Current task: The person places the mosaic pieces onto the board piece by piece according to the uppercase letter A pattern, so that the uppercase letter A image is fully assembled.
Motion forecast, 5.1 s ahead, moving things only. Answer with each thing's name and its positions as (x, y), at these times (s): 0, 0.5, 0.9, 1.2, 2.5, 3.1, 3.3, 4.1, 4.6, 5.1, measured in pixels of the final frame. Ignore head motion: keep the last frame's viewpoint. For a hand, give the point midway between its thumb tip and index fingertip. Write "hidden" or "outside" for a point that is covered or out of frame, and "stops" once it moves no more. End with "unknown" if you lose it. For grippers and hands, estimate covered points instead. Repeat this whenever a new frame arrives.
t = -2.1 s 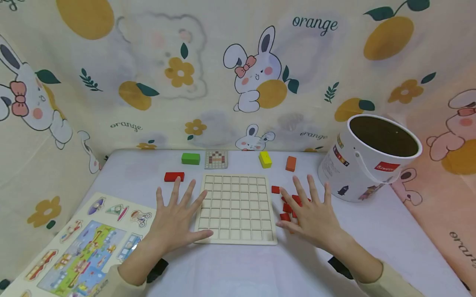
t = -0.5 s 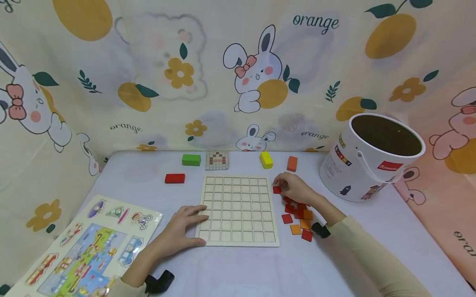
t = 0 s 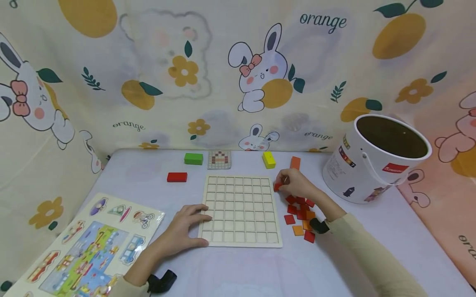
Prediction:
red square mosaic tile: (277, 187) (243, 178) (239, 182) stops
red square mosaic tile: hidden hidden (310, 202) (310, 202) (310, 202) (311, 201) (295, 185) (230, 191) stops
right hand: (280, 185) (248, 176) (242, 179) (243, 179) (310, 196) (309, 195) (294, 184) (231, 188) (235, 186) (233, 190)

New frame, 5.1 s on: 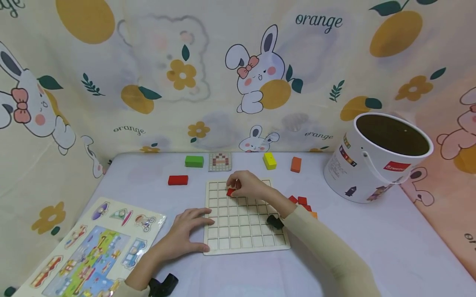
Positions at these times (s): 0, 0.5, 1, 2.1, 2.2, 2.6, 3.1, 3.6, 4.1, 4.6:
red square mosaic tile: hidden hidden hidden (304, 215) (303, 213) (274, 195) (251, 190) stops
right hand: (234, 192) (235, 193) (259, 181) (304, 211) (302, 210) (275, 192) (253, 187) (256, 188) (298, 194) (303, 199)

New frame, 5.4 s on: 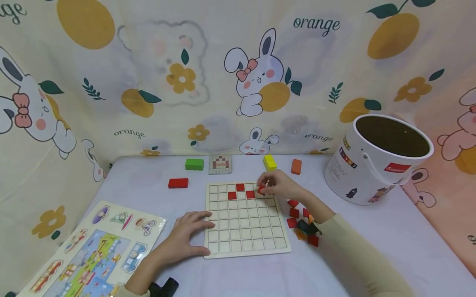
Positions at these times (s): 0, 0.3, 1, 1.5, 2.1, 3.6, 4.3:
red square mosaic tile: (262, 190) (225, 198) (223, 204) stops
red square mosaic tile: (293, 203) (293, 203) (293, 203) (293, 203) (293, 202) (223, 213) (223, 214)
right hand: (264, 189) (230, 196) (226, 202) (262, 189) (294, 201) (226, 211) (273, 200)

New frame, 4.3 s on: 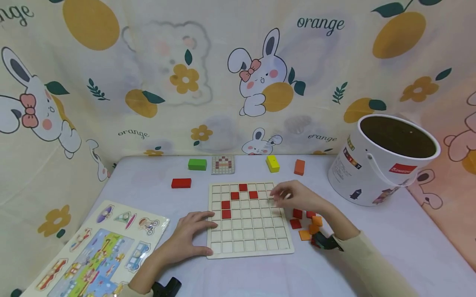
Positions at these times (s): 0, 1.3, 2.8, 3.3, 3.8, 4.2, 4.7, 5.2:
red square mosaic tile: (311, 214) (301, 208) (227, 222) stops
red square mosaic tile: (315, 242) (315, 242) (315, 242) (315, 242) (315, 242) (317, 241) (317, 244) (284, 216)
right hand: (276, 201) (300, 206) (234, 238) (235, 238) (293, 221) (318, 238) (317, 245) (286, 216)

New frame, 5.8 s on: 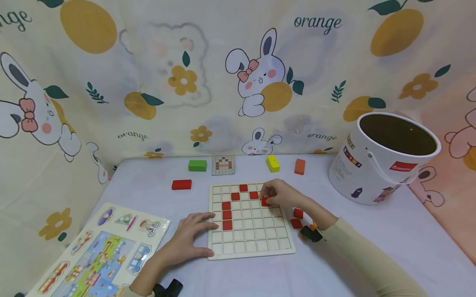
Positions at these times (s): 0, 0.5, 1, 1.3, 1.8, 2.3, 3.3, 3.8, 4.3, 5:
red square mosaic tile: (298, 213) (298, 213) (298, 213) (298, 213) (299, 213) (275, 206) (266, 211) stops
right hand: (267, 199) (267, 199) (298, 207) (300, 211) (300, 213) (280, 204) (271, 220) (271, 227) (290, 215) (297, 220)

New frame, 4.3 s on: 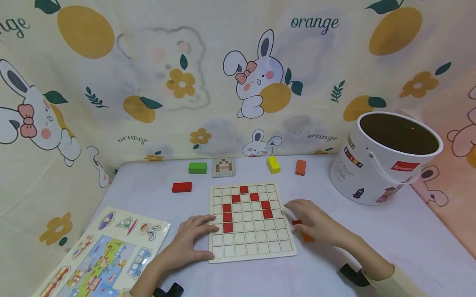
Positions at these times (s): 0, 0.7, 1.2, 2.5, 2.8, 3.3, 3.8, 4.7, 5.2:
red square mosaic tile: (297, 223) (297, 224) (279, 220) (270, 224) stops
orange square mosaic tile: (319, 223) (319, 223) (319, 223) (319, 223) (319, 223) (319, 223) (319, 223) (318, 220) (247, 210)
right hand: (291, 217) (297, 222) (281, 219) (276, 226) (275, 239) (273, 241) (321, 216) (318, 219) (251, 207)

